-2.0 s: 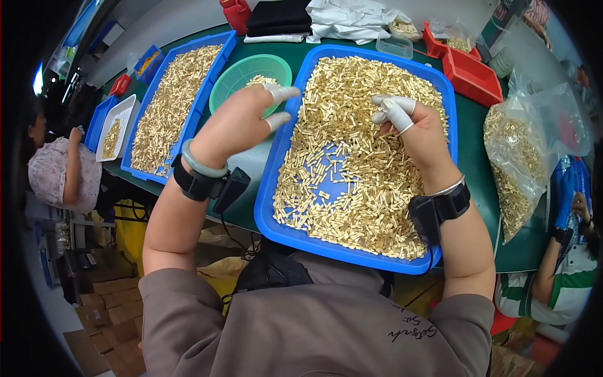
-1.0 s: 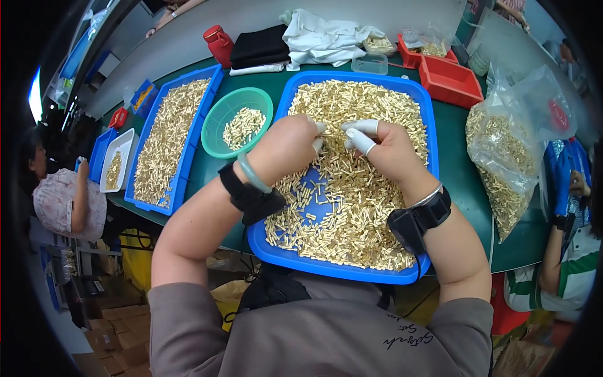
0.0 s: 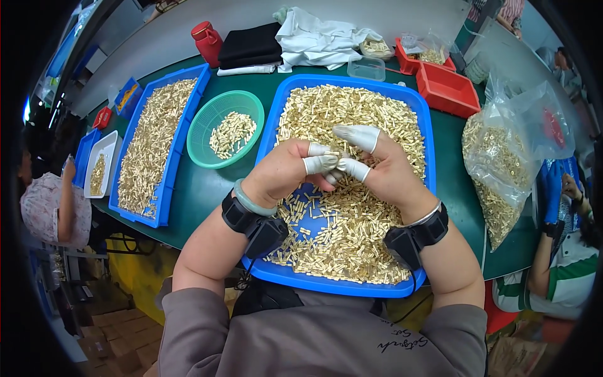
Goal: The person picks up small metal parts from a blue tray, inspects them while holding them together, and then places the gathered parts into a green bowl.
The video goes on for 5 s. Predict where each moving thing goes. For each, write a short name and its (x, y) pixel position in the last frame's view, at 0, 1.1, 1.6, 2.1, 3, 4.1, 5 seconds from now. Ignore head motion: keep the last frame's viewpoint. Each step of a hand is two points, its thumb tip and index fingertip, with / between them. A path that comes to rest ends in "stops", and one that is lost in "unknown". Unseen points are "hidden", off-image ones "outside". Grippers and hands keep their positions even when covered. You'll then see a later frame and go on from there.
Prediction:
bunch of small brass parts: (334, 156) (335, 164) (335, 164) (335, 162) (336, 155) (333, 162) (336, 169)
left hand: (331, 158)/(339, 162) (332, 164)/(343, 171) (333, 166)/(342, 173) (334, 165)/(343, 170) (335, 155)/(346, 161) (339, 170)/(350, 173) (344, 176)/(349, 180)
right hand: (345, 163)/(338, 136) (346, 172)/(330, 154) (347, 171)/(329, 156) (347, 170)/(329, 154) (344, 174)/(334, 146) (338, 179)/(332, 156) (339, 183)/(329, 157)

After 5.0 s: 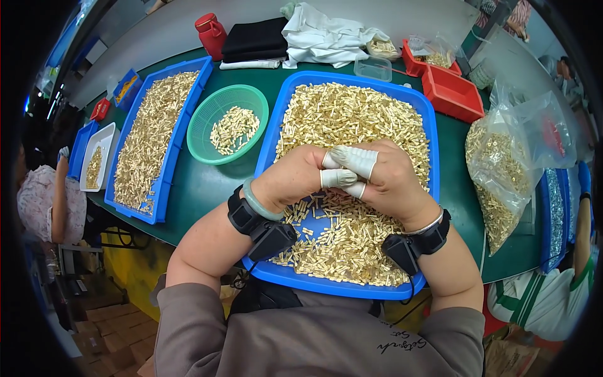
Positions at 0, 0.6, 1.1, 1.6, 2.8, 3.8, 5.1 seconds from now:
bunch of small brass parts: (343, 169) (350, 173) (346, 170) (358, 161) (348, 164) (349, 160) hidden
left hand: (350, 177)/(355, 181) (351, 183)/(360, 176) (350, 181)/(357, 176) (351, 163)/(368, 142) (350, 174)/(357, 164) (349, 171)/(355, 162) (339, 207)/(332, 186)
right hand: (345, 184)/(337, 156) (346, 178)/(344, 139) (353, 179)/(342, 150) (351, 177)/(348, 154) (376, 137)/(364, 131) unknown

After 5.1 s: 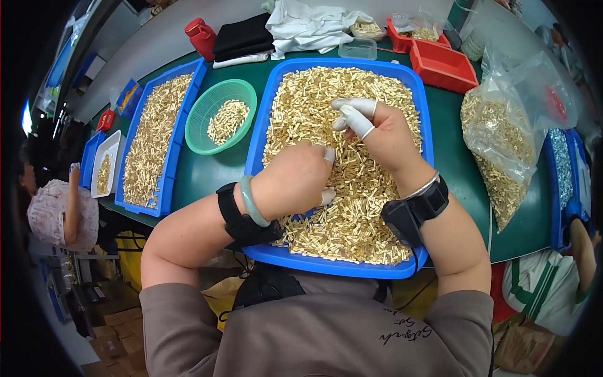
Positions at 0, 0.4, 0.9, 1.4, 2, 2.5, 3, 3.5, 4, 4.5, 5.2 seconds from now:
bunch of small brass parts: hidden hidden (327, 111) (332, 129) (330, 129) (326, 130) (332, 128) (334, 136) (334, 147) (333, 147) (346, 138)
left hand: (331, 185)/(323, 164) (335, 149)/(329, 146) (327, 120)/(339, 114) (331, 138)/(339, 135) (326, 131)/(338, 140) (327, 130)/(339, 141) (333, 126)/(349, 135) (340, 145)/(347, 155) (340, 157)/(349, 150) (339, 155)/(348, 148) (337, 135)/(350, 113)
right hand: (345, 112)/(334, 104) (345, 113)/(334, 104) (336, 130)/(334, 120) (347, 134)/(338, 122) (340, 135)/(331, 117) (340, 136)/(325, 121) (339, 150)/(328, 123) (337, 158)/(327, 128) (337, 153)/(325, 121) (340, 152)/(325, 120) (340, 147)/(336, 134)

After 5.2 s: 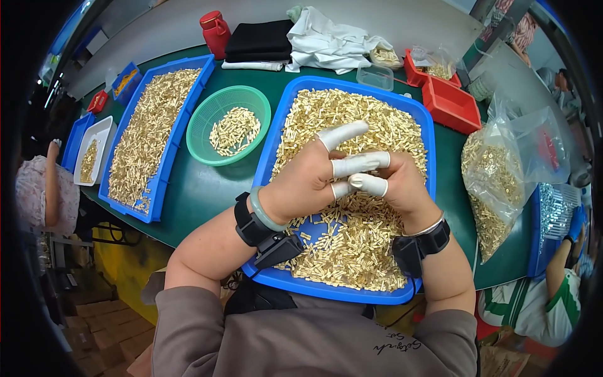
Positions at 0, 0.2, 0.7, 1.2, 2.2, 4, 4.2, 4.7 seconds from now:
bunch of small brass parts: (364, 173) (351, 168) (350, 166) (340, 173) hidden hidden hidden hidden
left hand: (356, 169)/(372, 151) (352, 176)/(369, 159) (352, 176)/(357, 163) (340, 178)/(347, 168) (320, 179)/(334, 158) (341, 155)/(352, 160) (342, 160)/(353, 167) (344, 162)/(353, 171)
right hand: (356, 181)/(352, 166) (358, 168)/(350, 159) (373, 148)/(362, 142) (372, 148)/(360, 142) (367, 146)/(356, 138) (357, 164)/(350, 145) (355, 167)/(347, 147) (356, 169)/(344, 152)

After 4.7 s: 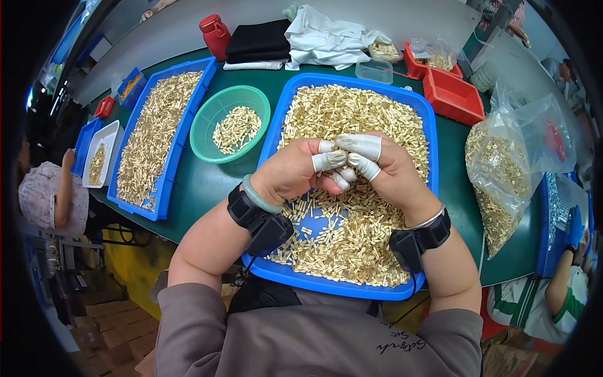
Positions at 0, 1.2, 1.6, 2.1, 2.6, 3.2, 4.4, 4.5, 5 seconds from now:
bunch of small brass parts: (341, 151) (343, 157) (344, 160) (345, 162) (342, 168) (350, 172) (348, 166) (347, 165) (341, 168)
left hand: (342, 155)/(352, 164) (345, 161)/(355, 163) (349, 166)/(356, 169) (349, 167)/(357, 170) (347, 177)/(356, 177) (351, 180)/(358, 177) (353, 176)/(361, 164) (351, 176)/(360, 166) (348, 179)/(358, 178)
right hand: (355, 162)/(342, 145) (346, 175)/(345, 143) (349, 177)/(344, 148) (351, 175)/(346, 145) (348, 182)/(341, 157) (348, 181)/(342, 151) (356, 172)/(346, 143) (356, 173)/(345, 146) (351, 182)/(339, 157)

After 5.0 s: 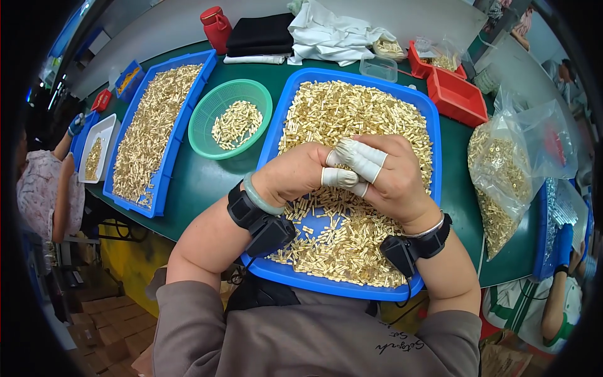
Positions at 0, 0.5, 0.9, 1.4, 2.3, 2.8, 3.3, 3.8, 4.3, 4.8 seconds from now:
bunch of small brass parts: (346, 167) (352, 169) (365, 166) (352, 159) (348, 161) (352, 164) (334, 161) hidden hidden hidden
left hand: (352, 178)/(362, 177) (349, 179)/(361, 171) (353, 169)/(379, 148) (355, 172)/(369, 155) (354, 171)/(360, 164) (355, 175)/(362, 164) (330, 168)/(335, 154) (310, 166)/(322, 141) (322, 155)/(324, 149) (342, 138)/(348, 137)
right hand: (355, 181)/(344, 156) (349, 180)/(346, 157) (356, 179)/(350, 163) (380, 133)/(365, 137) (386, 130)/(369, 126) (386, 130)/(369, 125) (387, 133)/(371, 127) (381, 129)/(364, 124) (372, 133)/(357, 128) (361, 145)/(357, 132)

